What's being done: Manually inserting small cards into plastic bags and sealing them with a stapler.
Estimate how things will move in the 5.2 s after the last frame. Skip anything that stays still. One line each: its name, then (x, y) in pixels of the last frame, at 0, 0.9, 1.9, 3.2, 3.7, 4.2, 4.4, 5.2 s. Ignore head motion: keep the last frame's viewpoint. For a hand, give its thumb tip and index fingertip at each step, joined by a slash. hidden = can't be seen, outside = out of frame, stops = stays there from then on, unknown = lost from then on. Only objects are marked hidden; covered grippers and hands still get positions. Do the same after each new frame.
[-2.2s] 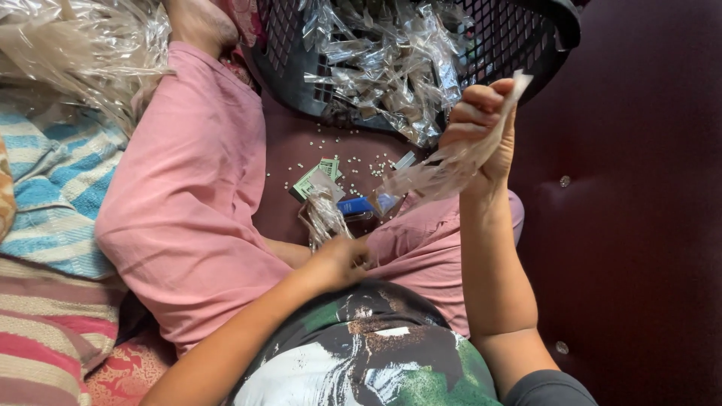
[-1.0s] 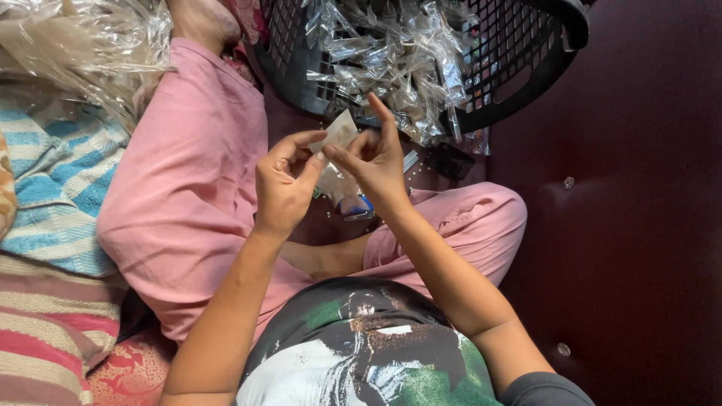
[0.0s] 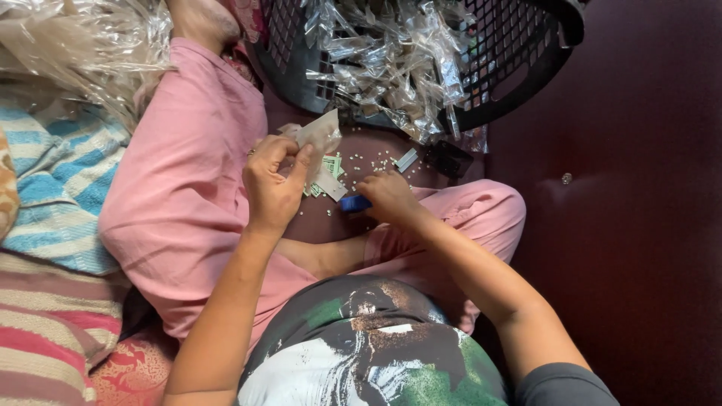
blue stapler: (357, 204) (361, 113) (364, 112) (379, 187) stops
black hole punch: (450, 159) (450, 159) (450, 159) (422, 145) (351, 172) (359, 160) (443, 145) (469, 162)
bunch of clear plastic bags: (317, 141) (336, 156) (342, 165) (322, 174) (323, 183) (328, 181) (322, 178) hidden
left hand: (310, 143)/(302, 159) (337, 153)/(330, 165) (342, 160)/(337, 170) (309, 148)/(305, 149) (318, 157)/(317, 163) (324, 158)/(321, 160) (310, 153)/(304, 154) outside
right hand: (368, 213)/(363, 194) (384, 80)/(368, 97) (365, 75)/(353, 103) (419, 173)/(417, 133) (358, 180)/(348, 154) (365, 192)/(355, 149) (436, 165)/(444, 138) (480, 135)/(489, 130)

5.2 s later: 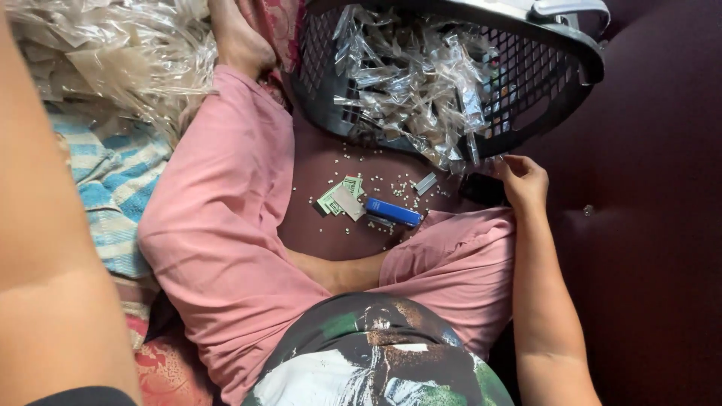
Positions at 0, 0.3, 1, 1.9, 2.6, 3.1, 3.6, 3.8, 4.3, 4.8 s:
bunch of clear plastic bags: hidden hidden hidden (378, 141) (362, 166) (370, 169) (366, 176) (362, 175) (357, 179) (361, 181)
left hand: (230, 18)/(227, 1) (178, 51)/(153, 30) (264, 145)/(253, 121) (370, 139)/(363, 135) (372, 155)/(365, 148) (384, 171)/(348, 124) (367, 178)/(368, 183) (360, 175)/(363, 182) (357, 183)/(356, 183) (360, 185)/(359, 185)
right hand: (497, 159)/(506, 155) (495, 160)/(503, 156) (414, 115)/(423, 89) (384, 177)/(371, 162) (357, 197)/(350, 186) (371, 156)/(372, 147) (413, 125)/(419, 121) (440, 140)/(453, 119) (473, 101)/(488, 66) (695, 94)/(696, 94)

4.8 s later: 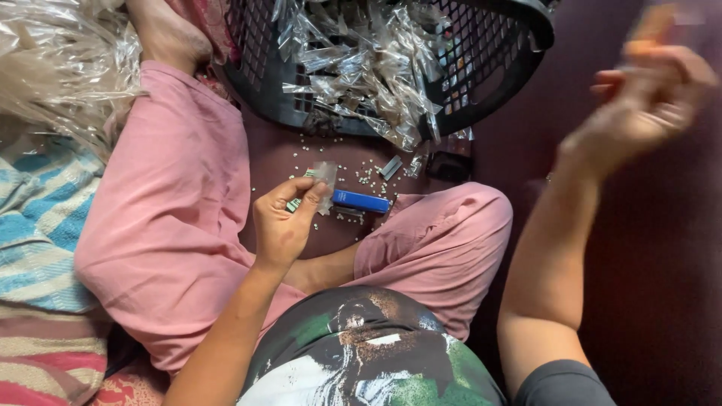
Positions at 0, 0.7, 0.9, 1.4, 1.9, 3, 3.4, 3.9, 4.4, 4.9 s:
bunch of clear plastic bags: (323, 183) (323, 188) (320, 192) (329, 176) (353, 175) (327, 174) (307, 174) (333, 179) (343, 204) (313, 179)
left hand: (323, 187)/(322, 187) (323, 186)/(327, 190) (325, 187)/(329, 193) (356, 188)/(357, 184) (361, 202)/(360, 197) (327, 166)/(330, 170) (305, 171)/(308, 176) (335, 174)/(334, 176) (358, 214)/(362, 209) (311, 169)/(316, 170)
right hand: (653, 60)/(655, 61) (449, 144)/(456, 144) (408, 139)/(417, 140) (330, 166)/(337, 179) (351, 137)/(351, 133) (330, 153)/(329, 155) (374, 113)/(378, 99) (361, 174)/(351, 149) (350, 168)/(341, 156) (326, 174)/(330, 144)

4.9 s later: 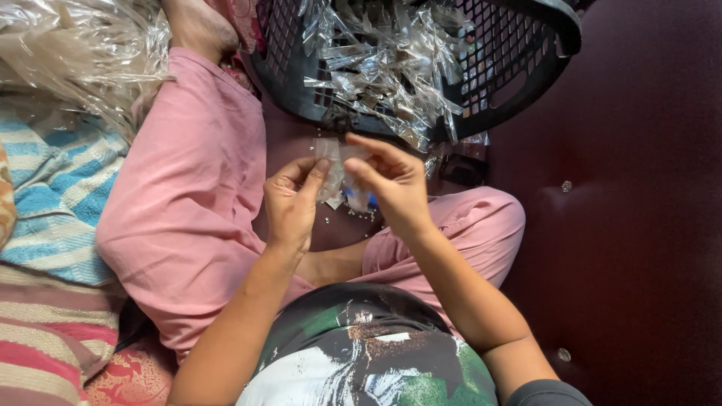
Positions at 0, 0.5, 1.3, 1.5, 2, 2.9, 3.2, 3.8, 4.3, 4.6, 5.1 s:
bunch of clear plastic bags: (329, 169) (343, 176) (334, 174) (352, 179) (359, 198) (341, 176) (343, 169) (401, 163) (490, 184) (479, 177) (400, 173)
green printed card with grey back: hidden hidden hidden hidden hidden hidden hidden (327, 188) (317, 184) (310, 171) (335, 160)
left hand: (328, 160)/(333, 161) (338, 166)/(343, 167) (332, 170)/(331, 176) (352, 181)/(348, 182) (364, 193)/(364, 192) (337, 166)/(339, 169) (338, 165)/(339, 169) (330, 203)/(314, 172) (323, 187)/(315, 178) (316, 173)/(306, 154) (344, 163)/(334, 135)
right hand: (343, 165)/(349, 136) (337, 153)/(338, 151) (424, 123)/(430, 115) (382, 129)/(371, 133) (402, 113)/(390, 91) (338, 157)/(340, 155) (344, 154)/(345, 153) (397, 144)/(398, 146) (536, 119)/(542, 111) (511, 110)/(520, 99) (390, 133)/(392, 131)

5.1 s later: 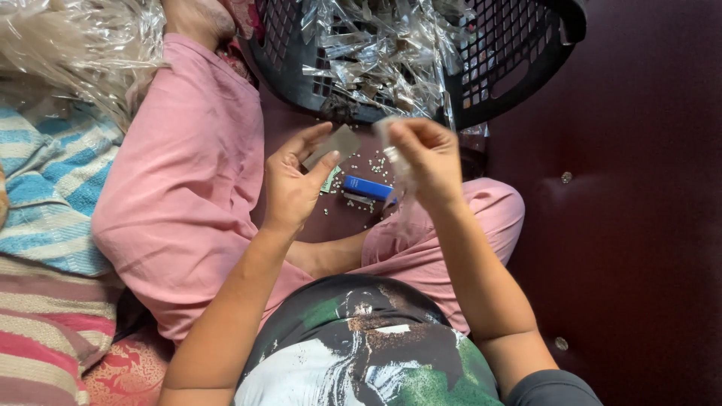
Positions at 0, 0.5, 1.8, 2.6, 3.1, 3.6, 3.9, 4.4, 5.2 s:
blue stapler: (368, 189) (368, 189) (368, 189) (368, 189) (364, 173) (340, 116) (340, 132) (343, 139) (383, 192)
bunch of clear plastic bags: (398, 164) (411, 172) (340, 167) (339, 166) (308, 180) (334, 183) (332, 182) (326, 199) (353, 227)
green printed card with grey back: (332, 150) (333, 165) (314, 141) (321, 148) (299, 152) (322, 162) (323, 159) (320, 175) (381, 241)
left hand: (341, 154)/(331, 125) (333, 174)/(346, 171) (317, 148)/(320, 146) (340, 154)/(332, 149) (312, 159)/(307, 160) (332, 165)/(323, 171) (331, 166)/(323, 176) (328, 184)/(317, 190) (368, 206)/(373, 192)
right hand: (388, 123)/(390, 120) (427, 134)/(423, 135) (335, 141)/(358, 104) (343, 142)/(344, 145) (362, 186)/(379, 175) (338, 91)/(328, 101) (371, 84)/(334, 118) (323, 121)/(334, 146) (392, 90)/(399, 99)

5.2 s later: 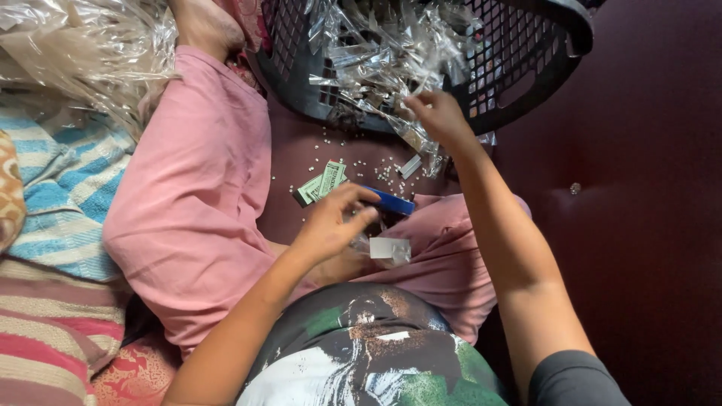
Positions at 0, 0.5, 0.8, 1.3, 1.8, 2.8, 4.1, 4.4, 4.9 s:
small clear plastic bags: hidden hidden (419, 128) (374, 171) (348, 186) (333, 170) (324, 164) (347, 164) (353, 169)
left hand: (375, 214)/(379, 199) (342, 167)/(346, 154) (319, 168)/(334, 165) (310, 164)/(329, 167) (309, 165)/(332, 167) (337, 169)/(309, 167) (314, 146)/(309, 147) (345, 163)/(344, 157) (352, 168)/(354, 162)
right hand: (400, 98)/(407, 107) (419, 126)/(409, 119) (422, 145)/(423, 143) (380, 157)/(380, 153) (363, 182)/(361, 177) (328, 199)/(329, 194) (345, 190)/(350, 184) (350, 163)/(359, 142) (351, 162)/(354, 156)

